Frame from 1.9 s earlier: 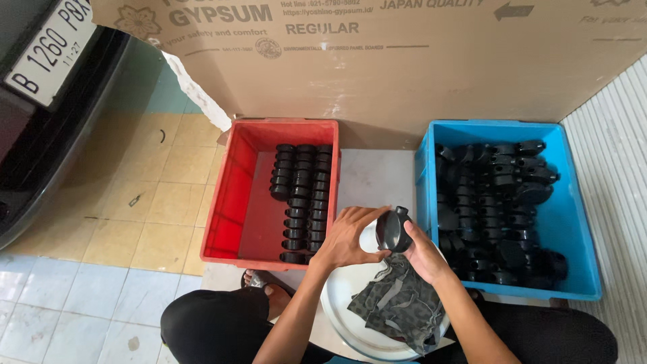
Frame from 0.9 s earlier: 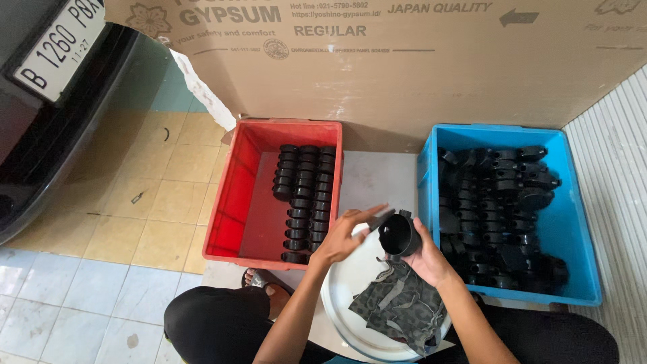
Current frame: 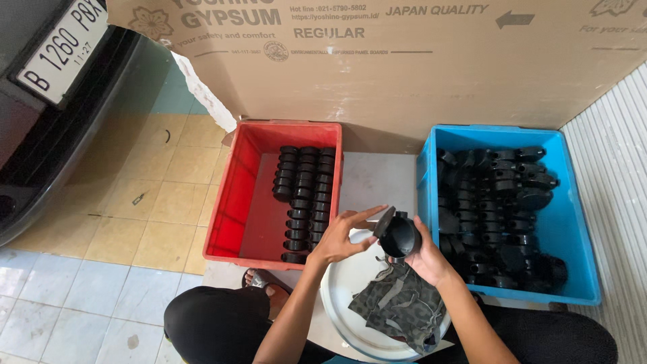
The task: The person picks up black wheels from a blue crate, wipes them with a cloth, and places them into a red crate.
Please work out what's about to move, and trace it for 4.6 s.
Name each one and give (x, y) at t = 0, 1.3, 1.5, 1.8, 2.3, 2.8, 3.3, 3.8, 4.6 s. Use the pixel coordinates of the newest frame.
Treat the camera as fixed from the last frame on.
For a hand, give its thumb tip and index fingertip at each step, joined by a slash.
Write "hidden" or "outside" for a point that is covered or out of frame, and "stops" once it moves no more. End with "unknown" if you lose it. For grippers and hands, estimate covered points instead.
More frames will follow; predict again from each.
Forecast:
black plastic wheel: (398, 237) (395, 243) (394, 245) (391, 243) (392, 237) (384, 228) (388, 227) (395, 227) (396, 206)
left hand: (380, 242)/(387, 206) (374, 265)/(388, 217) (369, 259)/(385, 216) (378, 267)/(393, 219) (390, 265)/(399, 217) (382, 255)/(386, 197) (382, 253)/(383, 194) (391, 255)/(393, 203) (388, 227)/(393, 182)
right hand: (418, 215)/(387, 226) (414, 219)/(391, 236) (410, 218)/(383, 238) (408, 220)/(384, 230) (409, 224)/(386, 224) (407, 221)/(390, 209) (401, 229)/(394, 209) (405, 230)/(401, 210) (405, 211)/(401, 194)

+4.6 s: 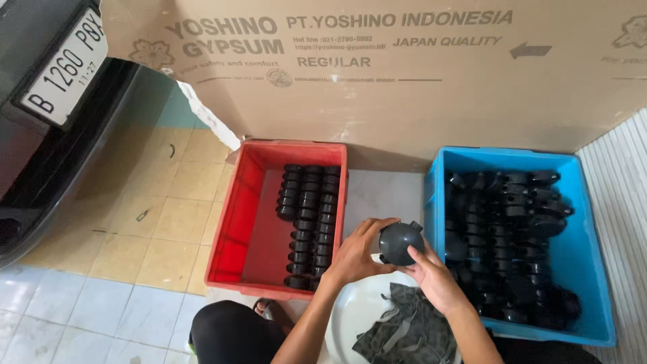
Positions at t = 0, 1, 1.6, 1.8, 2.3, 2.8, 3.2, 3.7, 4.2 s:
black plastic wheel: (401, 244) (347, 222) (372, 275) (375, 280) (382, 282) stops
grey camouflage cloth: (406, 329) (406, 329) (410, 338) (410, 337) (406, 325) (406, 324) (408, 306) (410, 314) (414, 318)
left hand: (392, 268)/(398, 220) (321, 235)/(369, 222) (373, 298)/(366, 255) (380, 297)/(369, 260) (379, 303)/(375, 265) (381, 305)/(376, 265) (375, 301)/(373, 268) (380, 306)/(375, 267) (385, 305)/(376, 264)
right hand: (411, 248)/(407, 226) (443, 261)/(417, 241) (391, 307)/(400, 288) (398, 307)/(401, 295) (389, 313)/(385, 293) (389, 313)/(384, 288) (392, 286)/(383, 266) (399, 299)/(389, 276) (402, 300)/(395, 274)

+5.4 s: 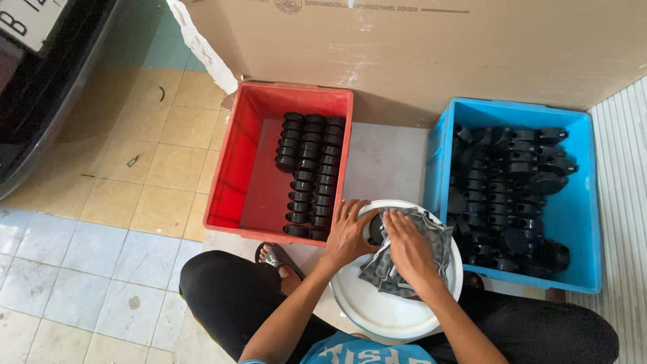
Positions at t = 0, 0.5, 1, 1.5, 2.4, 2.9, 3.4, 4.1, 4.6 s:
grey camouflage cloth: (408, 252) (406, 252) (410, 263) (414, 270) (414, 274) (412, 264) (411, 261) (409, 257) (406, 253)
left hand: (379, 246)/(378, 212) (373, 245)/(379, 210) (376, 233)/(380, 210) (379, 236)/(380, 209) (379, 241)/(379, 210) (382, 248)/(380, 210) (382, 249)/(379, 210) (383, 245)/(379, 209) (373, 242)/(376, 209)
right hand: (394, 235)/(385, 214) (387, 244)/(376, 223) (383, 256)/(371, 232) (390, 262)/(373, 239) (396, 266)/(376, 244) (406, 246)/(397, 222) (402, 246)/(393, 222) (405, 248)/(378, 224) (396, 231)/(382, 210)

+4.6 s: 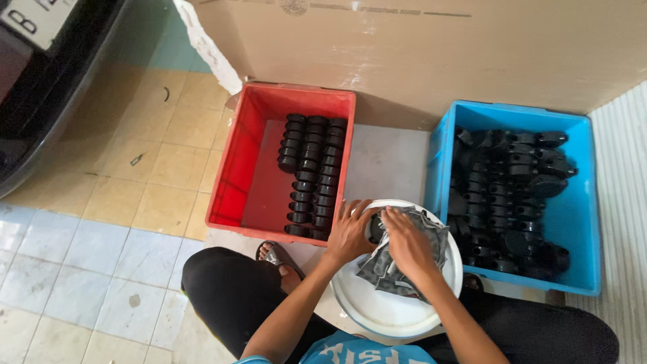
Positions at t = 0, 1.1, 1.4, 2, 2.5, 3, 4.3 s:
black plastic wheel: (381, 229) (387, 226) (396, 218) (403, 219) (402, 223) (399, 233) (405, 222)
grey camouflage cloth: (406, 253) (413, 280) (412, 290) stops
left hand: (373, 242)/(377, 210) (385, 243)/(378, 207) (392, 240)/(390, 198) (393, 239)/(388, 188) (396, 241)/(378, 178) (386, 214)/(395, 208) (397, 252)/(393, 198)
right hand: (397, 231)/(383, 211) (401, 275)/(387, 253) (414, 249)/(435, 205) (411, 239)/(425, 196) (413, 244)/(426, 198) (410, 247)/(405, 213) (406, 243)/(419, 202)

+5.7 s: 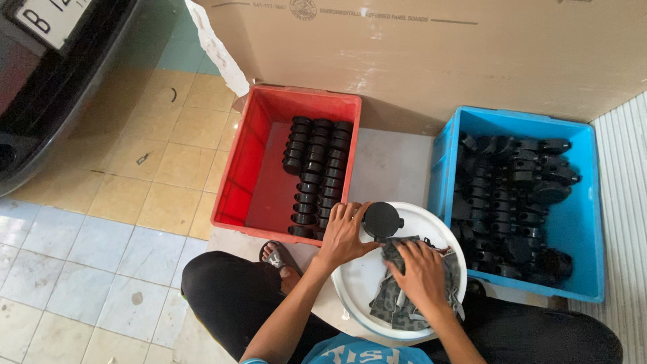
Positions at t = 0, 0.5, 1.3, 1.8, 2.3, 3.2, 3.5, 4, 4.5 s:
black plastic wheel: (381, 219) (390, 231) (385, 231) (388, 228) stops
grey camouflage cloth: (416, 283) (416, 272) (412, 253) (416, 263) (424, 275) (424, 278) (416, 263) stops
left hand: (387, 244)/(370, 202) (387, 255)/(382, 211) (385, 250)/(381, 216) (385, 248)/(383, 214) (388, 254)/(382, 211) (388, 253)/(383, 211) (382, 253)/(382, 216) (383, 252)/(383, 215) (390, 255)/(384, 211)
right hand: (385, 261)/(398, 243) (410, 256)/(405, 236) (386, 235)/(387, 216) (389, 252)/(377, 229) (405, 264)/(390, 244) (417, 263)/(397, 243) (407, 236)/(400, 216) (402, 236)/(396, 216) (405, 238)/(402, 216)

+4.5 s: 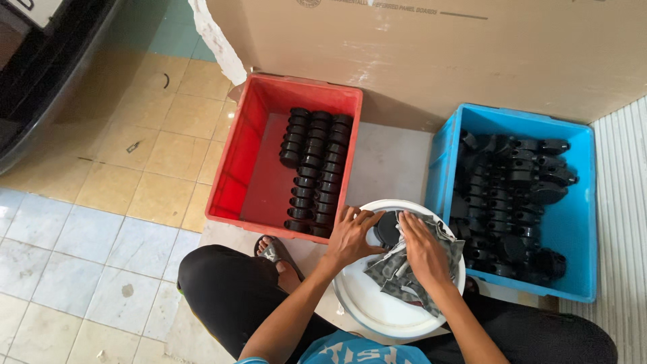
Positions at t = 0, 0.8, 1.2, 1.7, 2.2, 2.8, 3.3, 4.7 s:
black plastic wheel: (389, 230) (393, 228) (393, 227) (393, 222) (408, 220) (407, 217) (413, 212) (335, 174)
grey camouflage cloth: (416, 263) (413, 279) (412, 281) (418, 287) stops
left hand: (388, 254)/(384, 210) (384, 249)/(383, 210) (380, 242)/(383, 210) (389, 246)/(382, 205) (393, 245)/(394, 195) (394, 241)/(388, 198) (401, 246)/(392, 189) (327, 190)/(314, 156)
right hand: (404, 237)/(401, 215) (400, 266)/(390, 244) (388, 265)/(379, 242) (415, 263)/(416, 235) (415, 238)/(424, 197) (412, 238)/(425, 199) (400, 232)/(428, 190) (367, 172)/(362, 155)

